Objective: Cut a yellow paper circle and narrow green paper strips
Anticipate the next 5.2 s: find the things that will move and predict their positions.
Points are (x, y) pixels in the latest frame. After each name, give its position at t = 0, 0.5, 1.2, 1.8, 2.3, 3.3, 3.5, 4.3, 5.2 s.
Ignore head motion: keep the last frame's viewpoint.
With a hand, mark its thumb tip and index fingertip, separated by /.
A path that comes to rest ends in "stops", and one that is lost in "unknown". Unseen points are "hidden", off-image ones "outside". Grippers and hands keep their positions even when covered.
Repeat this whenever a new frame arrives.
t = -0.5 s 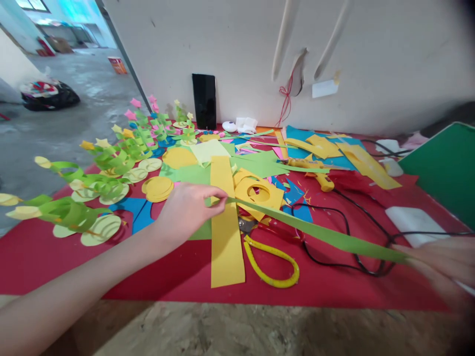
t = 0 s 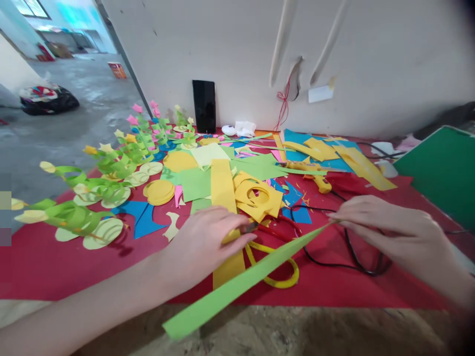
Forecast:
long green paper strip: (256, 273) (265, 241) (258, 237) (271, 234) (254, 236) (272, 232) (271, 234) (240, 231) (256, 251)
left hand: (253, 233)/(252, 226) (242, 250)/(244, 260) (238, 242)/(243, 250) (244, 242)/(244, 251) (253, 235)/(250, 251) (242, 214)/(244, 214) (245, 213)/(247, 212) (220, 180)/(223, 180) (212, 170)/(217, 174)
right hand: (347, 223)/(337, 223) (297, 227)/(288, 218) (299, 224)/(293, 226) (365, 189)/(350, 178) (314, 246)/(288, 220) (267, 207)/(262, 221) (261, 214)/(258, 225) (276, 339)/(279, 345) (264, 264)/(257, 267)

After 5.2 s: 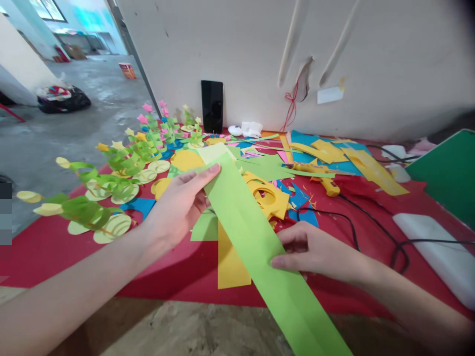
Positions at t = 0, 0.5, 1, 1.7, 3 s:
long green paper strip: (263, 252) (263, 270) (247, 251) (237, 252) (182, 266)
left hand: (221, 169)/(226, 173) (249, 212)/(242, 217) (249, 209)/(257, 195) (236, 193)/(267, 208) (232, 223)/(227, 239)
right hand: (272, 265)/(264, 269) (255, 201)/(264, 218) (267, 184)/(267, 196) (274, 189)/(274, 186) (285, 256)/(272, 231)

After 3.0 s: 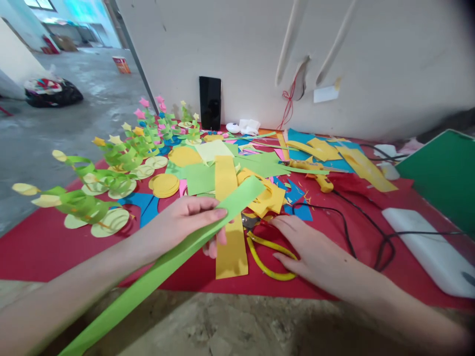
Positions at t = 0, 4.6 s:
long green paper strip: (182, 254) (251, 245)
yellow-handled scissors: (260, 240) (352, 231)
left hand: (230, 214)/(225, 230) (263, 247)/(252, 258)
right hand: (280, 248)/(268, 225) (342, 245)/(330, 257)

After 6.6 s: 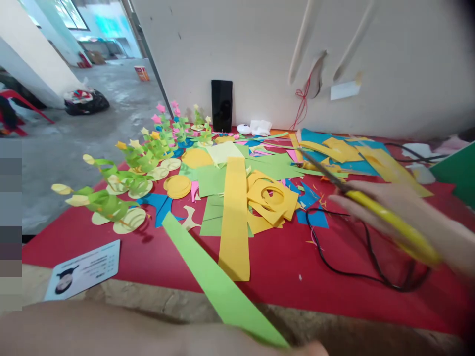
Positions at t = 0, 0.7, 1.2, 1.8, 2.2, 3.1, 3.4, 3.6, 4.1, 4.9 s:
long green paper strip: (219, 287) (241, 234) (276, 270) (296, 276) (257, 233) (410, 93) outside (406, 106) (289, 248) (288, 249)
yellow-handled scissors: (364, 203) (300, 201) (299, 208) (309, 213) stops
left hand: (287, 349)/outside (277, 325)/(286, 330) (274, 243)/(294, 251) (283, 261)/(280, 271) (245, 262)/(246, 269) (307, 177)/(322, 145) unknown
right hand: (325, 199)/(331, 195) (303, 210)/(301, 191) (307, 220)/(299, 211) unknown

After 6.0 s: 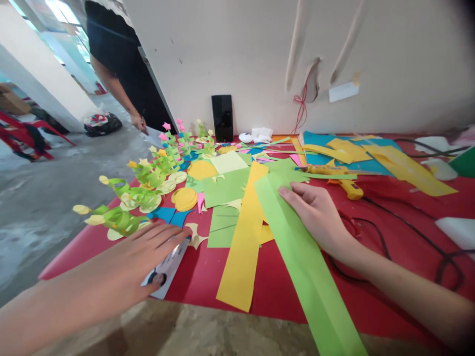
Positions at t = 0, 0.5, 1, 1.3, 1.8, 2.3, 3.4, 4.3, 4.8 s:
long green paper strip: (304, 262) (306, 260) (305, 265) (306, 267) (308, 272) (301, 272) (301, 252) (288, 241) (282, 234)
ID card: hidden (167, 253) (199, 239) (194, 236) stops
right hand: (280, 189)/(296, 207) (282, 187)/(302, 206) (279, 189)/(292, 207) (268, 202)/(275, 217) (266, 205)/(275, 220) (270, 197)/(277, 212) (272, 196)/(280, 208) stops

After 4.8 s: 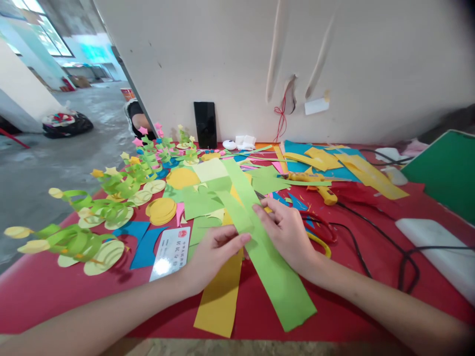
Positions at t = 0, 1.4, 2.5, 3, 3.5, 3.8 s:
long green paper strip: (263, 247) (239, 222) (232, 213) (234, 210) (252, 231) (263, 248)
narrow green paper strip: hidden hidden (278, 159) (262, 147) (226, 179) (226, 179)
left hand: (253, 237)/(242, 258) (258, 249)/(250, 263) (256, 246)/(251, 255) (247, 235)/(236, 255) (255, 259)/(238, 278) (261, 322)/(238, 345)
right hand: (253, 209)/(258, 219) (253, 209)/(261, 224) (289, 163)/(287, 176) (267, 144)/(264, 140) (236, 193)/(236, 213) (259, 171)/(266, 180)

